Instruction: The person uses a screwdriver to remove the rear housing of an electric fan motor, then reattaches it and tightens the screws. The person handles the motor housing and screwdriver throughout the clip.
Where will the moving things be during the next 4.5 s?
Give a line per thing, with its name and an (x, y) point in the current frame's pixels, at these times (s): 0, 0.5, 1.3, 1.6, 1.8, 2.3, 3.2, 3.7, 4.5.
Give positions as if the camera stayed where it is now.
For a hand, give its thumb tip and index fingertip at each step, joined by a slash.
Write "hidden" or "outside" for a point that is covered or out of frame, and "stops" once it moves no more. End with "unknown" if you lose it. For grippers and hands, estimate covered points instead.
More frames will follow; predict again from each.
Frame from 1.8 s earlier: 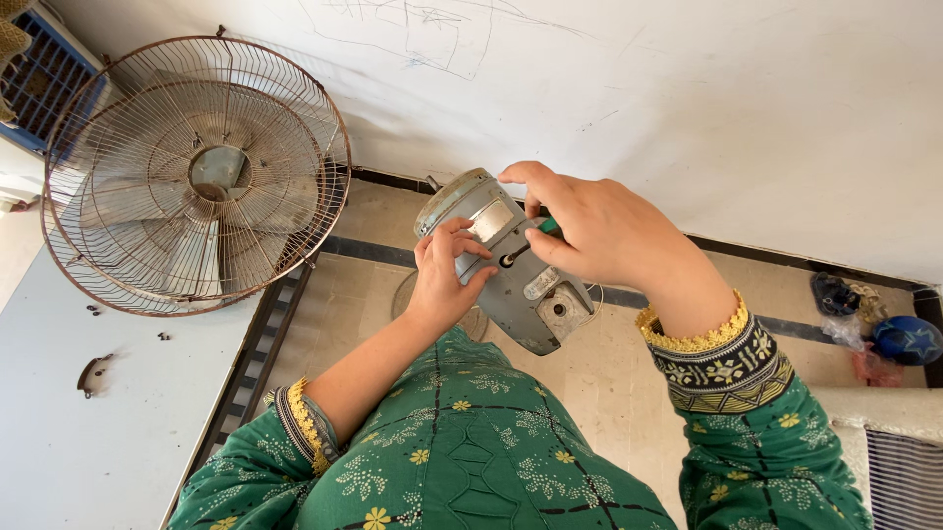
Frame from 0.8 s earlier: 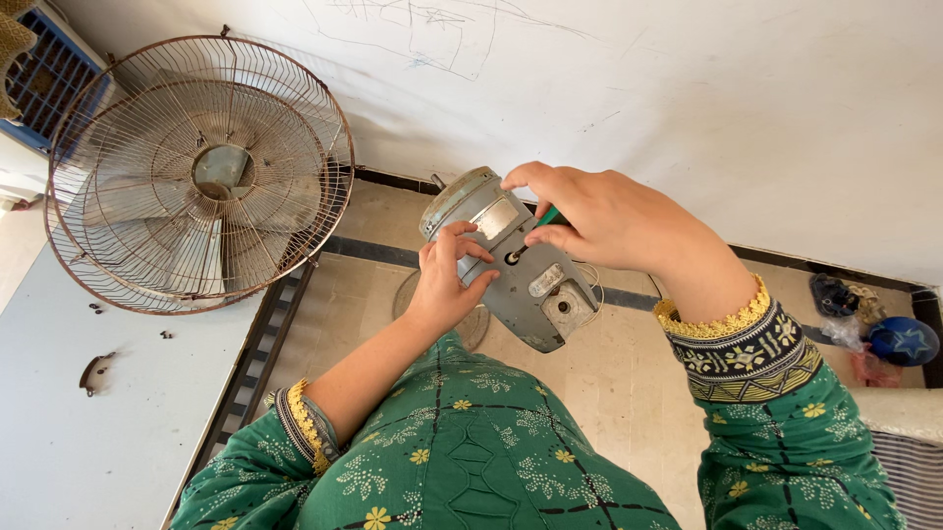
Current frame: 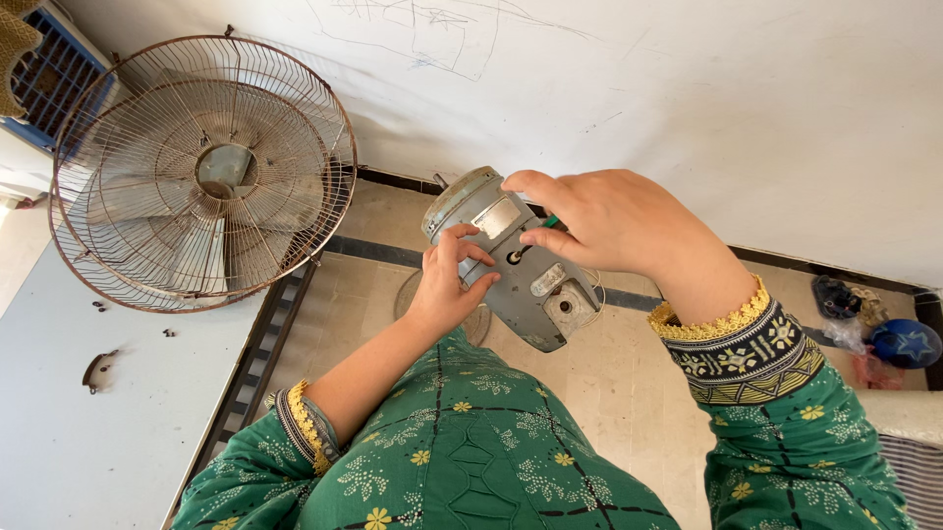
left hand: (494, 277)/(470, 241) (493, 275)/(471, 235) (493, 276)/(472, 240) (493, 274)/(471, 242) (493, 272)/(469, 241) (493, 265)/(469, 232) (495, 254)/(467, 213) (498, 257)/(473, 223) (490, 265)/(466, 224)
right hand: (527, 242)/(512, 187) (558, 259)/(522, 212) (542, 250)/(499, 194) (543, 243)/(514, 185) (532, 246)/(513, 179) (520, 247)/(502, 177) (519, 224)/(501, 162) (554, 242)/(541, 199) (554, 241)/(531, 185)

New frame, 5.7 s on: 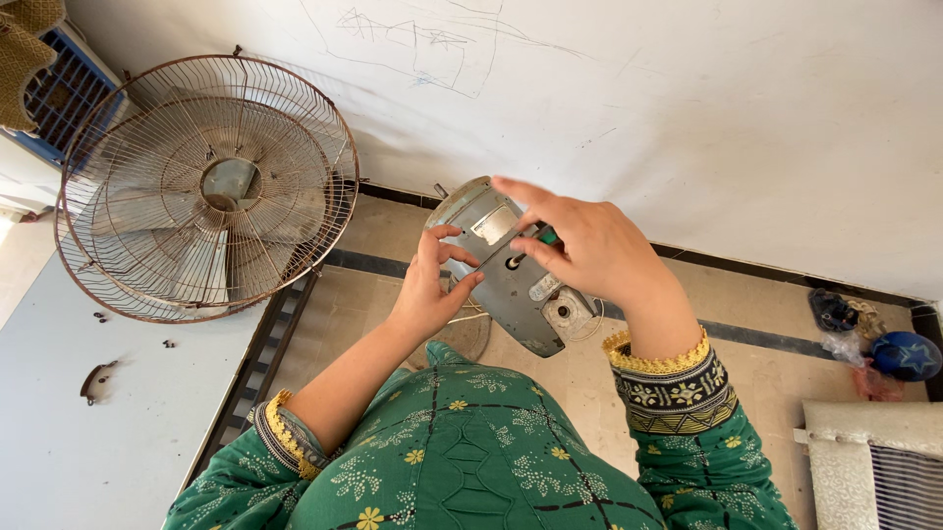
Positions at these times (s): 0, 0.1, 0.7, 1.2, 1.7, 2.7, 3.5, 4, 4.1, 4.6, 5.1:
green-handled screwdriver: (547, 236) (548, 241) (544, 234) (543, 237) (531, 241) (537, 232) (544, 232) (536, 242) (526, 241) (510, 225) (519, 221)
gray fan motor with housing: (510, 268) (508, 268) (509, 266) (510, 267) (510, 266) (509, 267) (508, 269) (501, 267) (498, 266) (485, 258) (486, 260)
right hand: (514, 248)/(501, 180) (514, 256)/(491, 191) (512, 245)/(506, 178) (539, 249)/(506, 187) (514, 228)/(504, 192) (523, 248)/(512, 198) (532, 248)/(520, 185) (508, 254)/(484, 218) (523, 253)/(492, 218) (481, 226)/(492, 213) (508, 232)/(502, 216)

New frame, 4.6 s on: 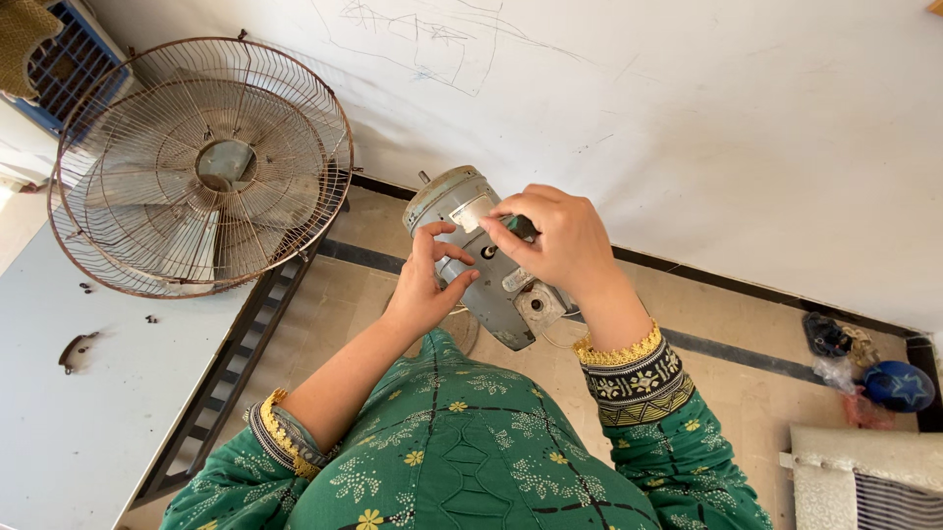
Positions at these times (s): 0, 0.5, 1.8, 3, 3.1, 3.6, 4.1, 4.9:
green-handled screwdriver: (513, 225) (522, 222) (541, 237) (550, 232) (554, 235) (545, 235) (551, 237) (560, 236)
gray fan motor with housing: (485, 258) (486, 260) (506, 265) stops
right hand: (484, 224)/(495, 212) (510, 232)/(505, 216) (522, 245)/(519, 196) (534, 238)/(535, 189) (528, 238)/(536, 192) (537, 246)/(529, 197) (528, 244)/(526, 192) (537, 240)/(543, 202)

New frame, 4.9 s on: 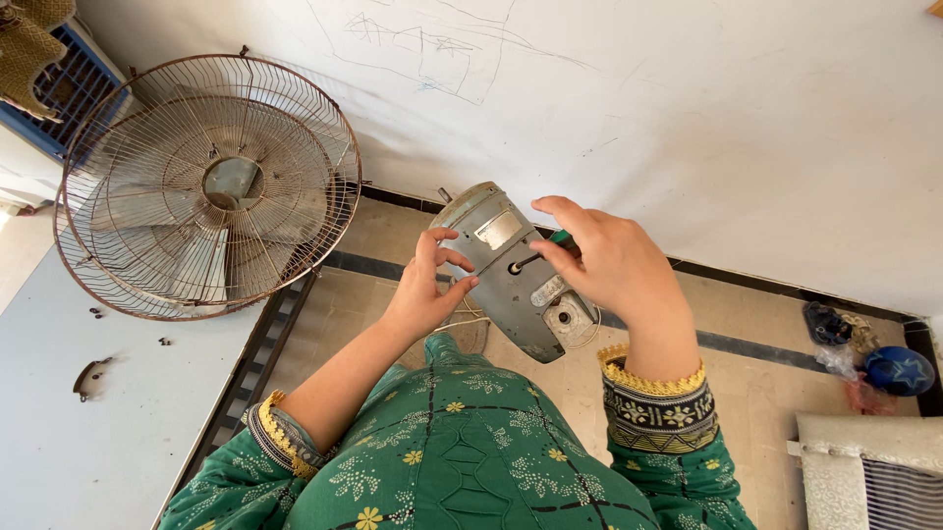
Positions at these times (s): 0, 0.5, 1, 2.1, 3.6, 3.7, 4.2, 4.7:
green-handled screwdriver: (557, 240) (547, 249) (546, 247) (562, 252) (547, 257) (543, 258) (558, 264) (568, 270)
left hand: (474, 280)/(451, 237) (476, 282)/(455, 237) (478, 282)/(458, 237) (500, 287)/(485, 249) (511, 299)/(460, 207) (512, 299)/(460, 207) (513, 303)/(459, 211) (518, 302)/(455, 219)
right hand: (534, 245)/(539, 206) (523, 262)/(516, 203) (526, 249)/(522, 187) (546, 258)/(554, 195) (530, 243)/(542, 195) (528, 243)/(541, 195) (543, 246)/(569, 205) (557, 252)/(593, 215)

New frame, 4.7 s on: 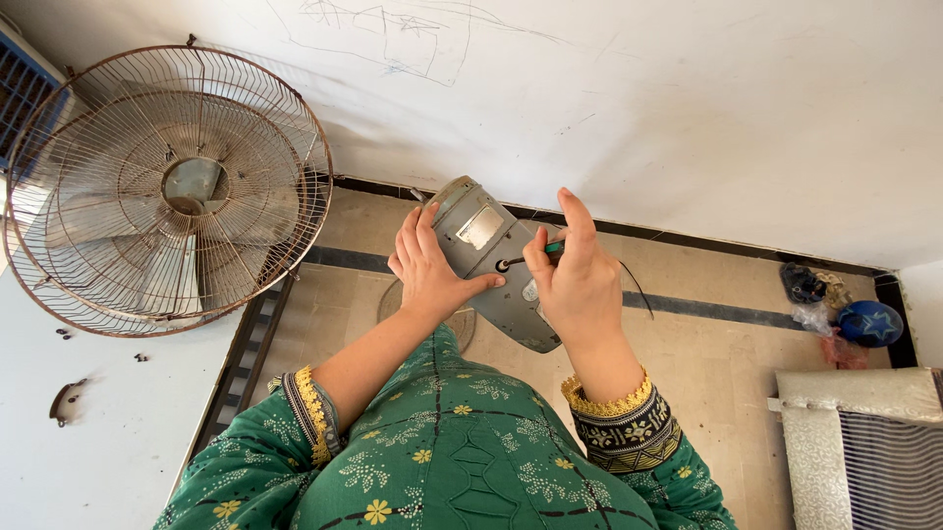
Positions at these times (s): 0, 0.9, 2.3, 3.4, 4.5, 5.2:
green-handled screwdriver: (550, 250) (549, 212) (314, 335) (207, 338) (287, 314) (289, 316)
gray fan motor with housing: (498, 265) (486, 240) (533, 257) stops
small dark screw: (144, 358) (144, 358) (144, 358) (144, 358) (144, 358) (197, 322)
left hand: (501, 284)/(430, 204) (483, 263)/(402, 208) (215, 357)/(164, 321) (153, 395)/(113, 376) (241, 367)/(222, 358) (234, 363)/(212, 356)
right hand: (537, 232)/(572, 191) (567, 222)/(596, 216) (329, 354)/(361, 335) (217, 348)/(250, 326) (289, 318)/(311, 308) (292, 318)/(316, 309)

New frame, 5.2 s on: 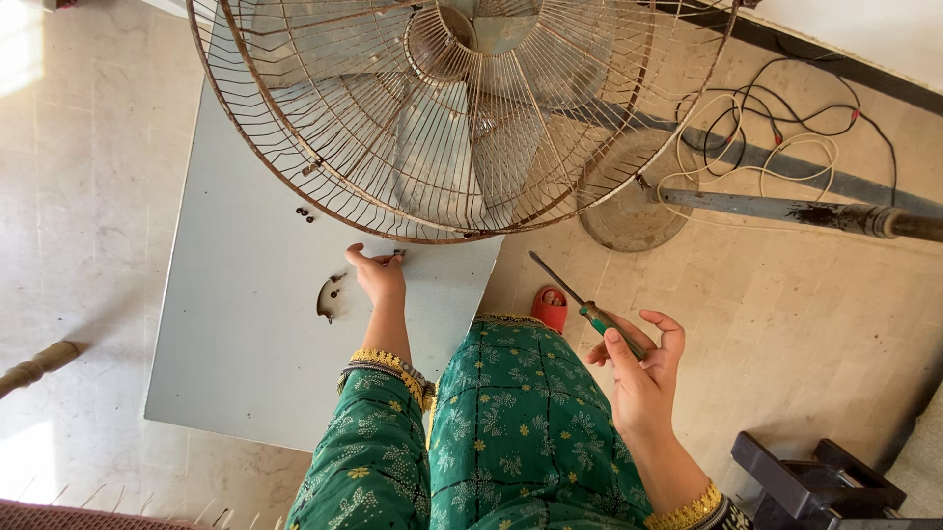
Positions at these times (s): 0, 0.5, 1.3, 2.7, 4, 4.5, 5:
green-handled screwdriver: (591, 312) (664, 380) outside outside outside hidden hidden
gray fan motor with housing: outside outside outside outside (927, 399) (895, 399) (870, 383)
small dark screw: (399, 258) outside hidden hidden hidden hidden hidden
left hand: (395, 261)/(364, 247) (462, 328)/(428, 310) outside outside outside outside outside
right hand: (617, 335)/(642, 316) (701, 415)/(731, 379) outside outside outside outside outside

